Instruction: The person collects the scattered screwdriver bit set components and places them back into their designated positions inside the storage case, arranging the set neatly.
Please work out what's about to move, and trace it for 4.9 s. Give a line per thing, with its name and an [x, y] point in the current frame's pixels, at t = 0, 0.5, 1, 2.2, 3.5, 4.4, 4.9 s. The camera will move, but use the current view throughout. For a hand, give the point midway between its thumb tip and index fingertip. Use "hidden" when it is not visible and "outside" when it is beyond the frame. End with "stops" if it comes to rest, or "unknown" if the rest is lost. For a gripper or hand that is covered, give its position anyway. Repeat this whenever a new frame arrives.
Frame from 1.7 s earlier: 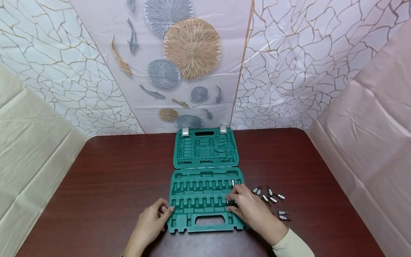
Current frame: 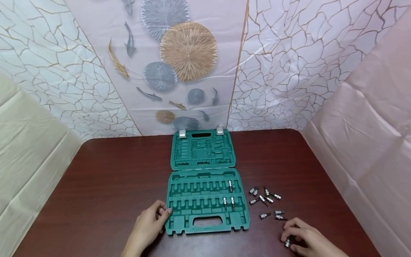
silver socket bit with dark tip: [288, 243] [278, 236] [269, 225] [269, 230] [233, 190] [224, 185] [224, 185]
right hand: [288, 242] [276, 233] [268, 224] [270, 231] [236, 190] [227, 185] [227, 186]

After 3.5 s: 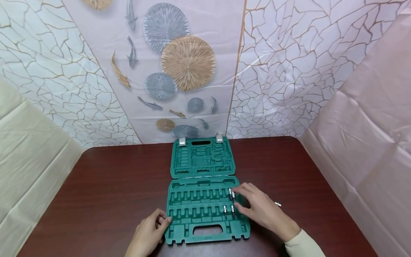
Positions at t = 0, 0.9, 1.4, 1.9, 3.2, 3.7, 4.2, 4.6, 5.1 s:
silver socket bit with dark tip: [233, 196] [224, 192] stops
right hand: [236, 196] [227, 192] [226, 192] [226, 192] [257, 206] [258, 207] [253, 206] [255, 208] [256, 206]

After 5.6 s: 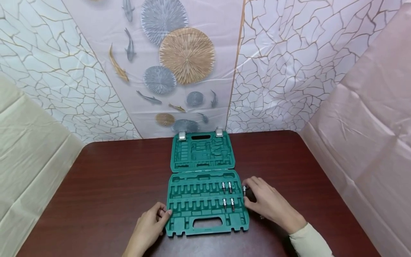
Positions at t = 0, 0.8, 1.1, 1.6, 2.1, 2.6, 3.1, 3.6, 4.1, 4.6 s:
silver socket bit with dark tip: [244, 191] [222, 185] [218, 186] stops
right hand: [247, 191] [225, 184] [221, 185] [220, 187] [220, 188] [220, 188] [230, 181] [255, 181] [263, 195] [264, 203]

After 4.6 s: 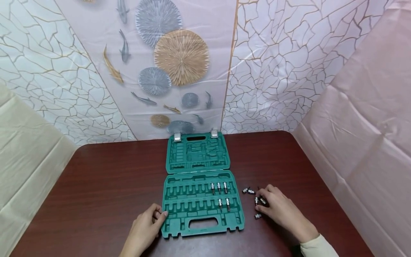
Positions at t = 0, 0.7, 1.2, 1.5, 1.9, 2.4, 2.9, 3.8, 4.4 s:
silver socket bit with dark tip: [263, 201] [259, 201] [250, 195] [244, 193] [234, 193] [227, 192] [222, 194] [215, 200] [212, 202]
right hand: [258, 203] [257, 203] [252, 196] [244, 193] [235, 192] [229, 193] [223, 194] [216, 200] [214, 201]

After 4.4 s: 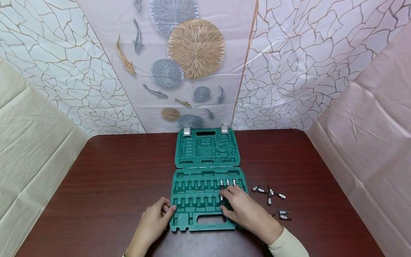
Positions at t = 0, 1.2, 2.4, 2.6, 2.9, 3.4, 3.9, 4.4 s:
right hand: [223, 199] [224, 201] [235, 200] [247, 199] [263, 205] [274, 215] [270, 213] [267, 219]

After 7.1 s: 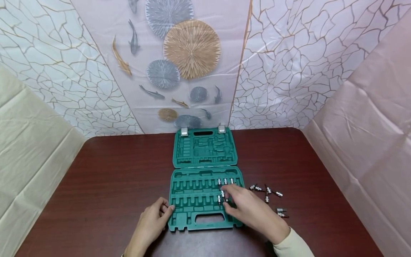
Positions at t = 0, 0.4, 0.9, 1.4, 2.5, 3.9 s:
silver socket bit with dark tip: [223, 195] [215, 197] [212, 199] [212, 202] hidden [212, 201]
right hand: [227, 195] [219, 198] [215, 201] [213, 200] [214, 200] [283, 205]

